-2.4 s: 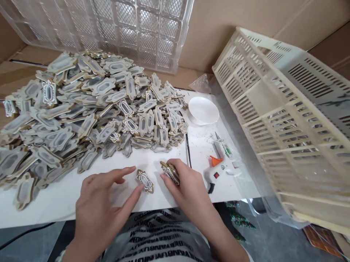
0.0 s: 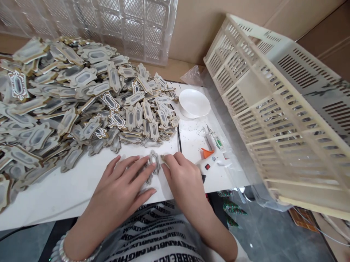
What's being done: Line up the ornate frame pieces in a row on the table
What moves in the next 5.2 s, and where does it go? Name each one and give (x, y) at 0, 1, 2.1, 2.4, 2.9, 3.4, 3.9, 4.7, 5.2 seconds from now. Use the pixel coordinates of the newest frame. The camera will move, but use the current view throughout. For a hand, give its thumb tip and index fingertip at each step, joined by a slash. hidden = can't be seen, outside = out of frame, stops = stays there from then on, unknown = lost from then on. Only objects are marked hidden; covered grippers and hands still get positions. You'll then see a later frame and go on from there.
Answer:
ornate frame piece: hidden (135, 177) (136, 174) (138, 171) (137, 173) (137, 173) (137, 173) (140, 171) (141, 170)
ornate frame piece: (154, 162) (147, 168) (147, 168) (147, 168) (147, 168) (147, 168) (147, 168) (149, 166) (150, 164)
ornate frame piece: (164, 161) (163, 166) (157, 168) (157, 168) (157, 168) (157, 168) (157, 168) (157, 167) (158, 165)
stack of translucent oval films: hidden hidden hidden hidden hidden hidden (82, 178) (87, 184) (103, 181)
left hand: (151, 184)/(153, 166) (116, 195)/(125, 183) (124, 192)/(134, 184) (130, 186)/(135, 179) (116, 191)/(126, 177) (85, 189)/(93, 171) (100, 180)/(102, 173) (104, 176)/(106, 177) (105, 175)/(105, 180)
right hand: (166, 164)/(163, 166) (174, 163)/(167, 155) (167, 176)/(164, 168) (158, 174)/(161, 160) (164, 175)/(164, 162) (165, 177)/(166, 162) (162, 180)/(161, 167) (123, 199)/(121, 181) (126, 194)/(128, 176)

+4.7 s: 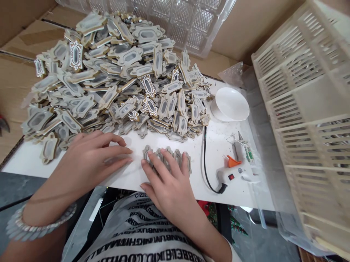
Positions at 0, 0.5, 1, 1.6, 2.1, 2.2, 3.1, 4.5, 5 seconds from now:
stack of translucent oval films: (114, 157) (127, 159) (141, 163) (147, 158) (148, 157) (148, 157) (142, 192) (131, 165) (116, 176)
left hand: (129, 154)/(129, 155) (131, 153)/(127, 158) (139, 159)/(139, 166) (150, 162)/(148, 163) (160, 159)/(143, 163) (161, 158)/(143, 163) (161, 226)/(160, 194) (139, 166)/(135, 144) (122, 174)/(118, 155)
right hand: (141, 181)/(141, 163) (145, 177)/(148, 160) (150, 164)/(145, 157) (154, 163)/(143, 149) (148, 165)/(155, 159) (148, 164)/(155, 158) (146, 208)/(146, 186) (176, 178)/(169, 173) (169, 236)/(162, 239)

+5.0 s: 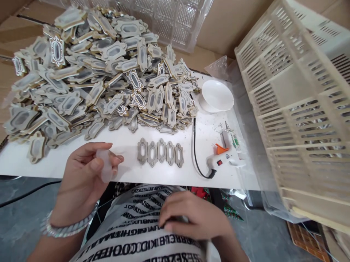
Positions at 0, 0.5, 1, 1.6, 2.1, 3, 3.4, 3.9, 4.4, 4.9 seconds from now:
stack of translucent oval films: (104, 164) (98, 173) (98, 170) (99, 170) (107, 173) (139, 167) (132, 159) (122, 162) (127, 163) (138, 168)
left hand: (110, 161)/(107, 146) (101, 171)/(101, 153) (98, 169)/(96, 152) (100, 164)/(98, 153) (109, 168)/(104, 157) (147, 163)/(141, 152) (140, 157)/(132, 145) (130, 157)/(119, 145) (135, 160)/(127, 148) (146, 165)/(139, 154)
right hand: (163, 221)/(156, 225) (150, 172)/(148, 161) unknown

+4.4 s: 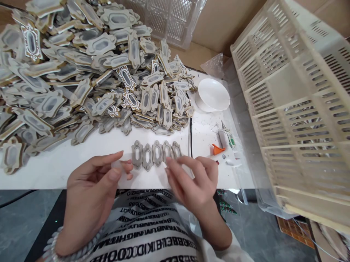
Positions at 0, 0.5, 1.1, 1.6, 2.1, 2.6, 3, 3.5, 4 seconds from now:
stack of translucent oval films: (118, 173) (131, 177) (111, 170) (108, 173) (112, 173) (121, 177) (100, 170) (99, 171) (116, 178)
left hand: (127, 170)/(119, 155) (140, 175)/(132, 160) (121, 167)/(111, 154) (119, 167)/(106, 157) (120, 171)/(111, 158) (128, 173)/(119, 160) (110, 165)/(100, 154) (109, 166)/(98, 156) (126, 179)/(118, 164)
right hand: (169, 164)/(166, 159) (140, 182)/(135, 182) (168, 162)/(163, 162) (163, 151)/(159, 154) (152, 164)/(152, 161) (131, 180)/(126, 184) (154, 155)/(152, 158) (148, 159)/(149, 165) (129, 186)/(121, 182)

